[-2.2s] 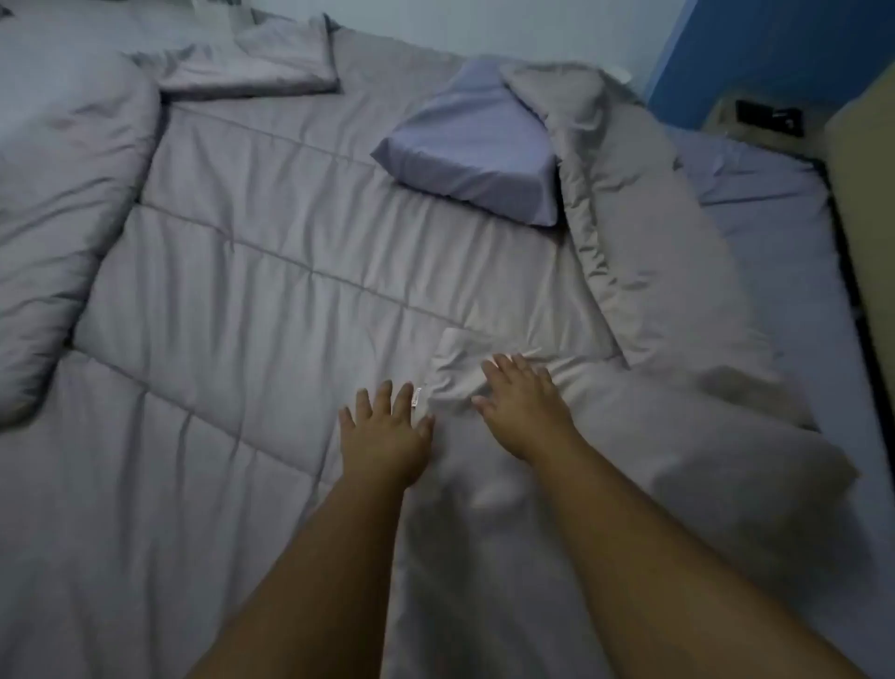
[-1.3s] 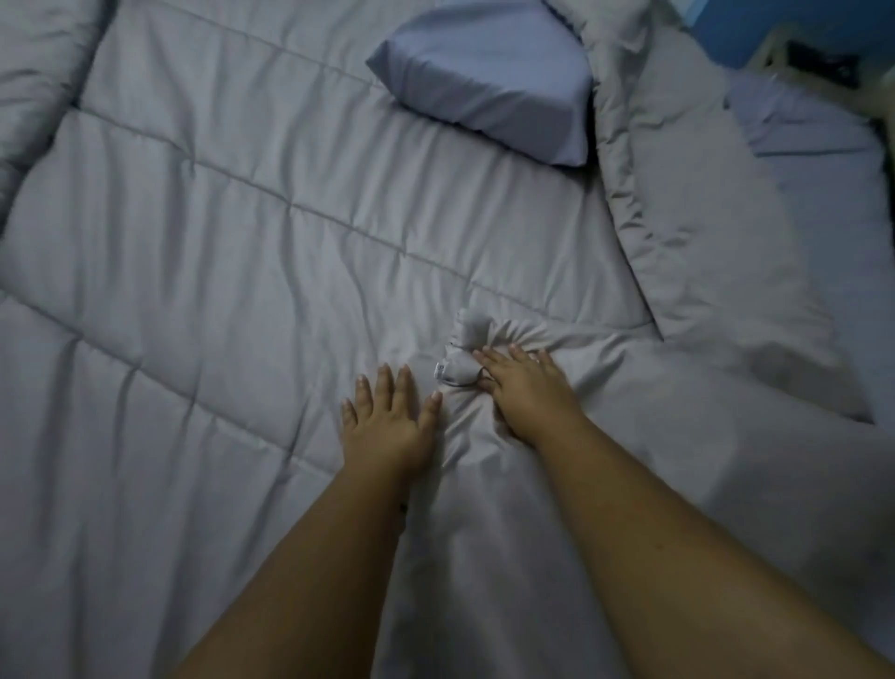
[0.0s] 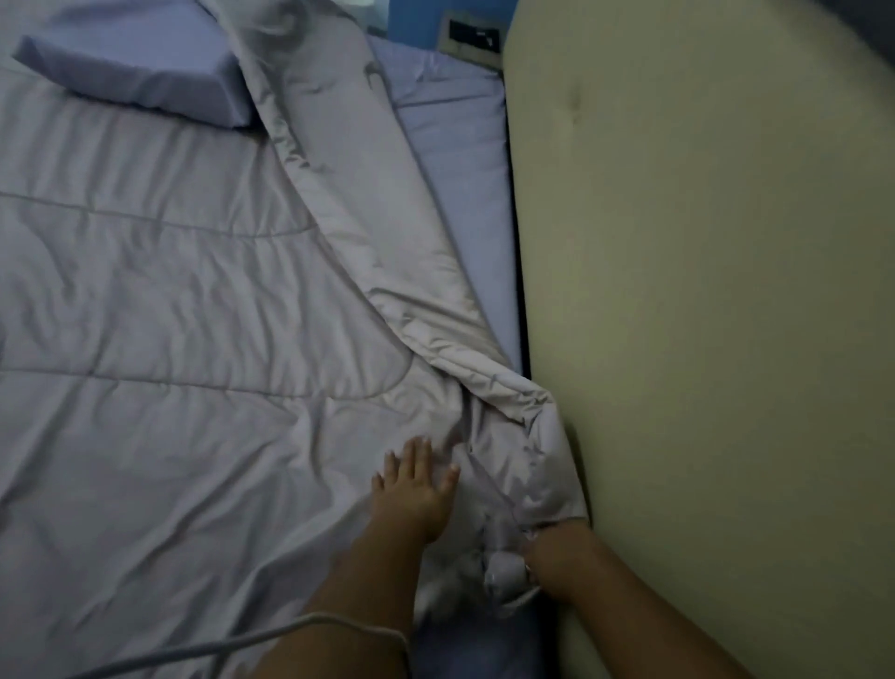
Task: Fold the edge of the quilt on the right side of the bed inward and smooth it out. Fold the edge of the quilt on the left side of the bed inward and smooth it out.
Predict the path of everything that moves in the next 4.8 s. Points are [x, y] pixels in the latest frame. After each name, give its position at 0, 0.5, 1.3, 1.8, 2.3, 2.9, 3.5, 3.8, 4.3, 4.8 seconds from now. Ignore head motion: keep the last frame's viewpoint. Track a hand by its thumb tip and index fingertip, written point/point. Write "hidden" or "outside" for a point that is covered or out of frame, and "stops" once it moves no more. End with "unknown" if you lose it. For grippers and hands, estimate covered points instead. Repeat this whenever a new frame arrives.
grey-beige quilt: [178, 328] [336, 363] [324, 290] [347, 292] [389, 345] [407, 413] [398, 408] [9, 218] stops
left hand: [453, 463]/[423, 435] [459, 500]/[431, 483] [403, 366]/[381, 345] [402, 366]/[380, 343] [437, 431]/[418, 403] [453, 525]/[441, 480] [453, 554]/[439, 512] [436, 482]/[429, 440] [21, 232]/[63, 119] unknown

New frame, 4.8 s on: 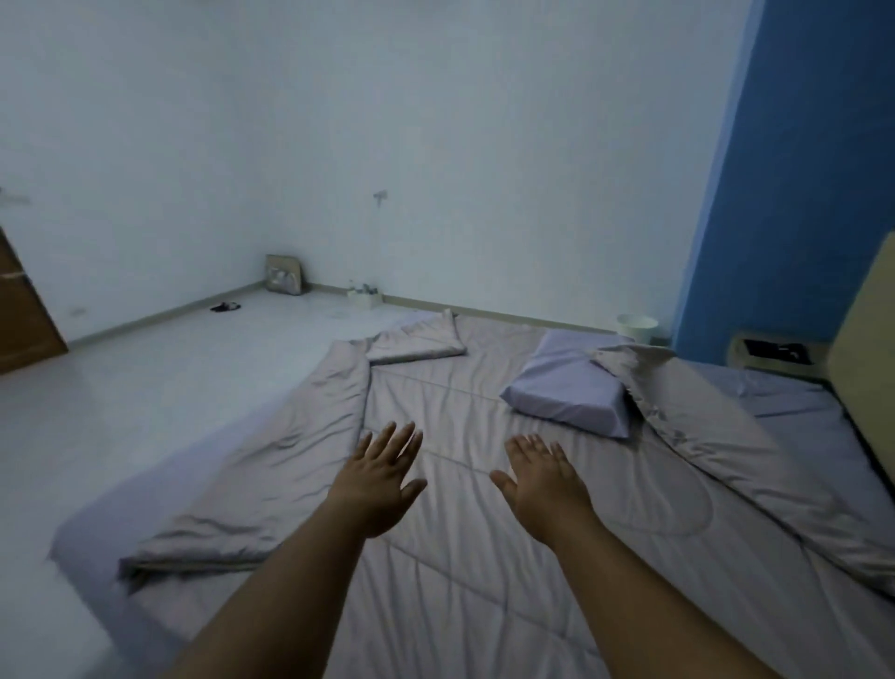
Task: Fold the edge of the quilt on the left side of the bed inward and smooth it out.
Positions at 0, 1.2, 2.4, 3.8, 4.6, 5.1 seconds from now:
grey-beige quilt: [468, 483] [468, 483] [475, 463] [408, 421] [501, 522] [521, 568]
left hand: [427, 481]/[421, 422] [220, 408]/[239, 383] [242, 364]/[261, 358] [193, 353]/[212, 359] [300, 463]/[325, 462] [329, 502]/[352, 508]
right hand: [494, 464]/[509, 429] [296, 398]/[319, 380] [272, 378]/[283, 382] [169, 365]/[168, 367] [283, 479]/[294, 491] [323, 526]/[336, 536]

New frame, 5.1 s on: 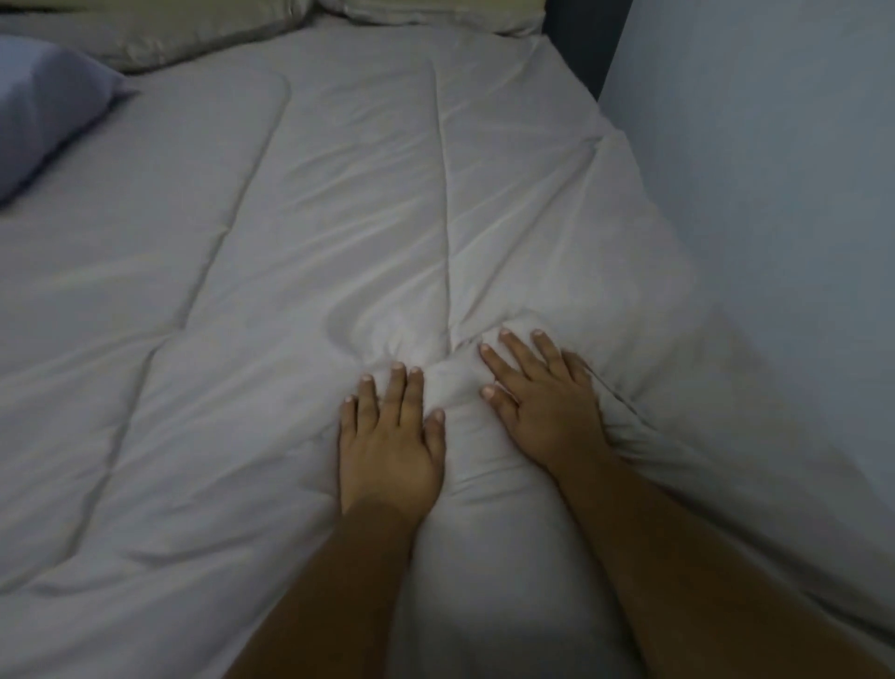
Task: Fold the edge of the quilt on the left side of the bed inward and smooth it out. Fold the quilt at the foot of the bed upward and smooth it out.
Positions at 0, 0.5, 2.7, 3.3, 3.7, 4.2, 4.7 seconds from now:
grey-beige quilt: [308, 308] [275, 352] outside outside outside outside outside
left hand: [436, 412]/[415, 370] [444, 496]/[429, 492] unknown
right hand: [487, 388]/[487, 350] [512, 458]/[504, 456] outside outside outside outside outside

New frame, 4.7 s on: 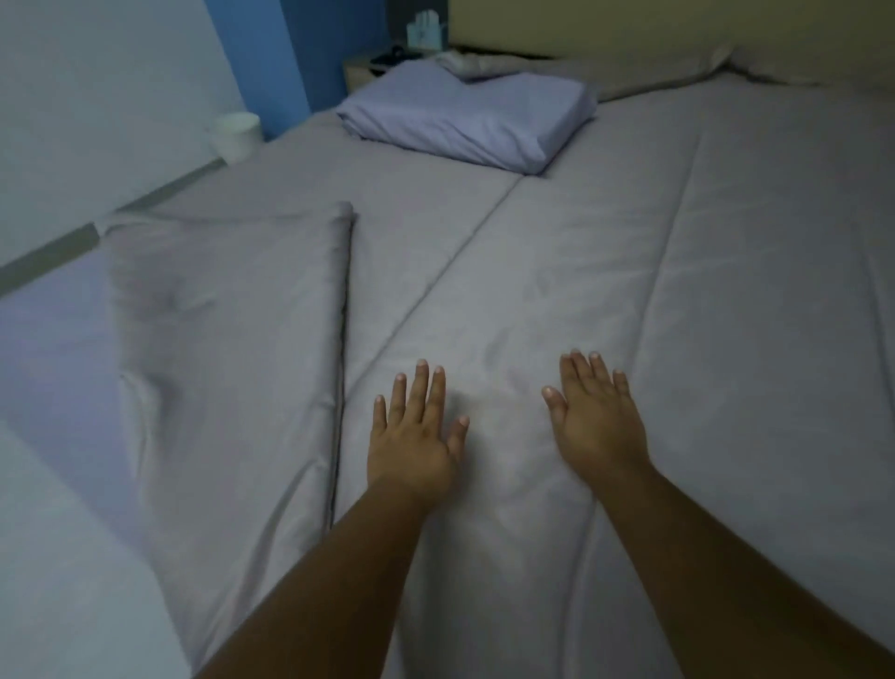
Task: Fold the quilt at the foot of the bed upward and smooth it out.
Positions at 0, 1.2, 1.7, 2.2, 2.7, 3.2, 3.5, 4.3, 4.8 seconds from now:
grey-beige quilt: [517, 308] [353, 228] [281, 253] [122, 286] [83, 288] [64, 285] [61, 262] [159, 196] [150, 188]
left hand: [460, 409]/[434, 360] [287, 243]/[288, 233] [195, 252]/[198, 256] outside outside outside outside [120, 225]/[126, 251] [123, 223]/[127, 250]
right hand: [550, 383]/[567, 351] [327, 252]/[341, 237] [232, 278]/[253, 265] [65, 346]/[94, 324] [54, 336]/[77, 310] [46, 313]/[71, 290] [54, 302]/[80, 279] [135, 229]/[170, 222] [146, 211]/[186, 210]

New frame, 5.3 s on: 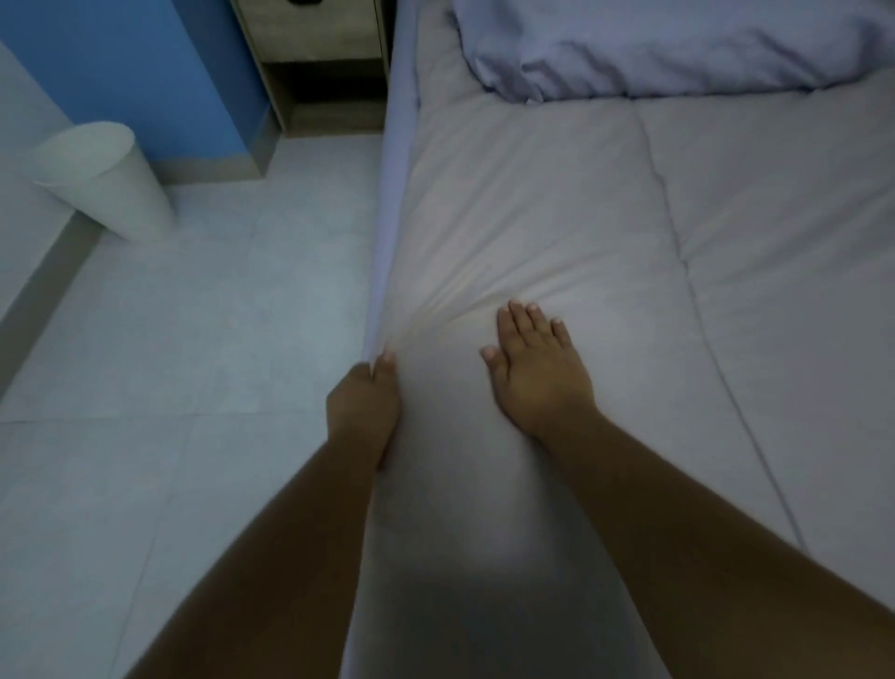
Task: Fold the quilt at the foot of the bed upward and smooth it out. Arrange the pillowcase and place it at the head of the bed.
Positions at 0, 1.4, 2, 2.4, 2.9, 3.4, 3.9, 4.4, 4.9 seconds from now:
grey-beige quilt: [657, 322] [591, 146] [568, 103] [563, 82] outside outside outside outside outside
left hand: [386, 351]/[373, 374] [401, 185]/[394, 215] [438, 79]/[424, 107] [415, 87]/[400, 132] [413, 51]/[401, 58] outside outside outside outside
right hand: [489, 344]/[503, 305] [463, 191]/[487, 199] [462, 106]/[490, 111] [451, 110]/[471, 111] [411, 65]/[416, 53] outside outside outside outside

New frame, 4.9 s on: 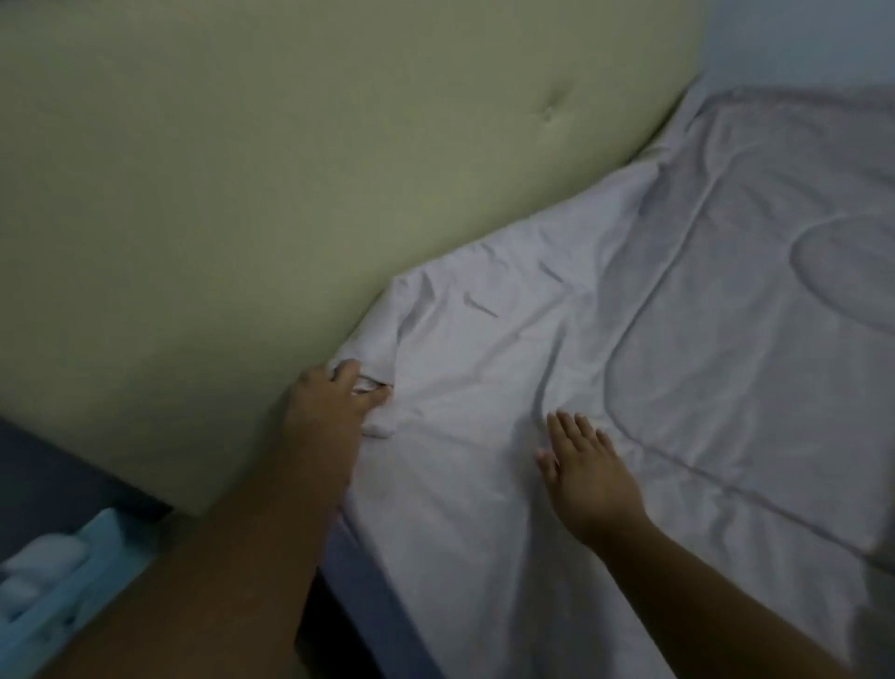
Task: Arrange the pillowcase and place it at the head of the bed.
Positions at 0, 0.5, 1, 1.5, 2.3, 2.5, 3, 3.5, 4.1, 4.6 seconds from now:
grey-beige quilt: [671, 364] [531, 446] [532, 445] [599, 443] outside stops
left hand: [383, 415]/[397, 382] [316, 515]/[304, 471] [299, 520]/[300, 500] [341, 504]/[338, 488] outside outside outside outside outside outside
right hand: [539, 440]/[550, 404] [420, 515]/[434, 483] [392, 517]/[409, 485] [410, 496]/[421, 458] outside outside outside outside outside outside

